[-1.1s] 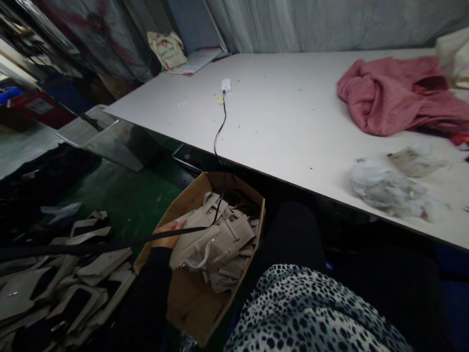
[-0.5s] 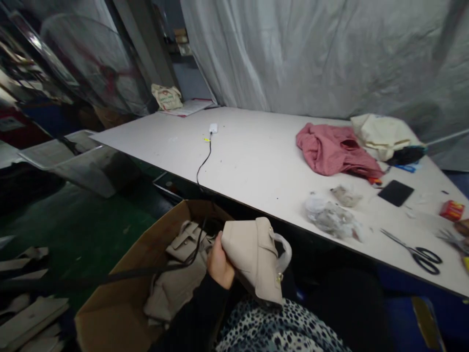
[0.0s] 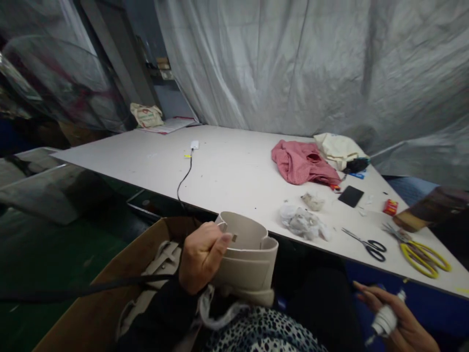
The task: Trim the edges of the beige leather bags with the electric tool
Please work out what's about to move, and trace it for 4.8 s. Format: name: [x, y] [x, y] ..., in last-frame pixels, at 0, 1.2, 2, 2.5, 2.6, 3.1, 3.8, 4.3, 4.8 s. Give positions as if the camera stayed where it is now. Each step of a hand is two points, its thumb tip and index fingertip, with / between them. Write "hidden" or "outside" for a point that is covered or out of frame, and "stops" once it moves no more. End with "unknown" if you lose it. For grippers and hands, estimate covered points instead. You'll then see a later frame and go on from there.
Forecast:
beige leather bag: [243, 260] [269, 286] [263, 281] [278, 265] [278, 261] [282, 253] [281, 258] [283, 261] [285, 261]
white pen-shaped trimming tool: hidden [297, 250] [295, 254] [339, 249] [346, 244] [342, 234] [333, 228] [334, 232] [332, 229]
left hand: [228, 237]/[227, 253] [247, 213]/[254, 240] [288, 252]/[290, 249] [292, 234]/[290, 239] [292, 231]/[288, 235] [296, 226]/[290, 231] [298, 230]/[293, 234] [301, 235]/[297, 238] [304, 237]/[299, 241]

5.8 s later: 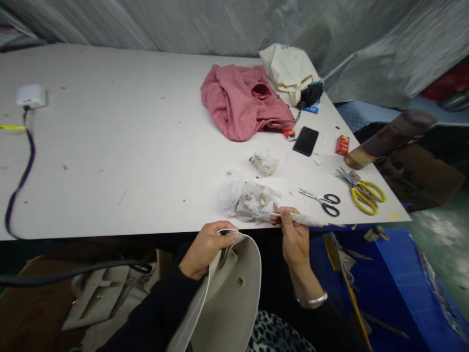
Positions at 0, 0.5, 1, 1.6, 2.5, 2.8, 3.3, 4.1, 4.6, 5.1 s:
beige leather bag: [224, 295] [222, 294] [222, 296] [218, 302] [219, 305] [219, 311] [215, 336] [165, 326] [174, 326] [171, 331]
white pen-shaped trimming tool: [303, 220] [304, 213] [288, 220] [292, 225] [282, 220] [270, 300] [250, 271] outside [228, 338] [229, 326]
left hand: [245, 236]/[238, 239] [244, 234]/[237, 236] [243, 231]/[236, 233] [239, 231]/[233, 231] [242, 232]/[236, 234] [241, 235]/[234, 235] [240, 253]/[234, 255] [97, 295]/[88, 298] [122, 302]/[114, 309] [121, 318]/[113, 325]
right hand: [286, 210]/[277, 212] [288, 205]/[278, 208] [265, 209]/[262, 211] [268, 220]/[260, 226] [256, 223]/[251, 227] [244, 264]/[240, 261] [235, 261]/[240, 248] [234, 344]/[250, 329] [214, 332]/[224, 327] [220, 323]/[224, 318]

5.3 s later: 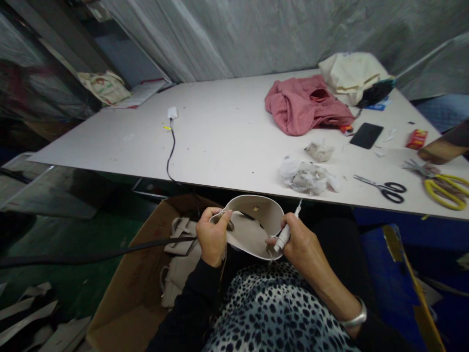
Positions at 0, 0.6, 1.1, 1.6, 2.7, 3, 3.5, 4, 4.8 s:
beige leather bag: [251, 227] [251, 224] [247, 223] [241, 233] [256, 250] [262, 245] [271, 238] [276, 234] [277, 244]
white pen-shaped trimming tool: [284, 237] [284, 241] [296, 234] [314, 246] [313, 217] [311, 211] [354, 189] [345, 182] [346, 189]
left hand: [230, 211]/[225, 216] [229, 212]/[223, 215] [220, 218]/[215, 220] [207, 232]/[198, 237] [293, 218]/[304, 203] [290, 202]/[294, 201] [292, 200]/[289, 204] [293, 201]/[293, 205] [299, 205]/[297, 207]
right hand: [276, 236]/[282, 230] [275, 238]/[280, 234] [279, 233]/[292, 228] [287, 234]/[304, 235] [294, 205]/[307, 209] [300, 198]/[303, 198] [329, 176]/[328, 177] [324, 174]/[321, 177] [322, 185]/[317, 192]

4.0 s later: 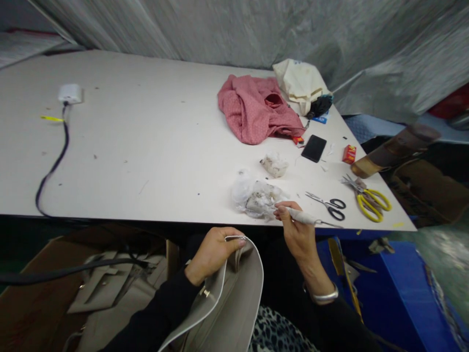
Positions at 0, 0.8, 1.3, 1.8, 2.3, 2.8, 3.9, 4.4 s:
beige leather bag: [224, 301] [224, 320] [227, 329] [232, 319] [225, 308] [220, 316] [226, 327] [224, 337]
white pen-shaped trimming tool: [300, 216] [303, 231] [298, 233] [291, 233] [312, 225] [286, 217] [286, 233] [287, 306]
left hand: [246, 242]/[247, 243] [254, 247]/[252, 247] [258, 252]/[257, 253] [256, 261]/[257, 263] [244, 244]/[245, 242] [245, 245]/[243, 245] [249, 253]/[248, 253] [249, 253]/[246, 253]
right hand: [280, 206]/[276, 207] [277, 226]/[272, 232] [274, 233]/[270, 242] [268, 237]/[268, 250] [289, 209]/[284, 212] [269, 206]/[268, 208] [262, 233]/[260, 242] [256, 277]/[254, 275]

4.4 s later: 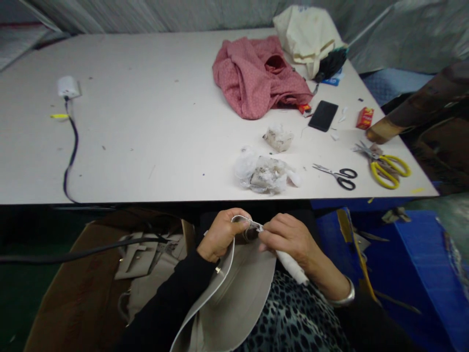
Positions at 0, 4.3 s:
white pen-shaped trimming tool: [290, 265] [392, 299]
right hand: [261, 243]/[259, 241] [351, 270]/[343, 245]

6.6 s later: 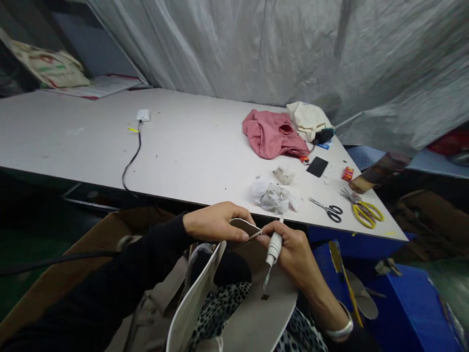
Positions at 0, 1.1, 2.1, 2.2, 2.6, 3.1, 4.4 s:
beige leather bag: [233, 291] [248, 251] [248, 244] [248, 246] [247, 252] [252, 255] [245, 245]
white pen-shaped trimming tool: [274, 247] [319, 219] [295, 204] [297, 203] [310, 203] [303, 210] [295, 199]
left hand: [248, 239]/[257, 233] [259, 215]/[255, 219] [262, 212]/[261, 216] [262, 213]/[260, 216] [263, 216]/[262, 218] [269, 219]/[267, 222] [261, 208]/[256, 211]
right hand: [260, 237]/[261, 242] [304, 205]/[295, 201] [281, 196]/[282, 199] [280, 196]/[281, 199] [292, 195]/[288, 199] [285, 207]/[280, 213] [282, 193]/[281, 197]

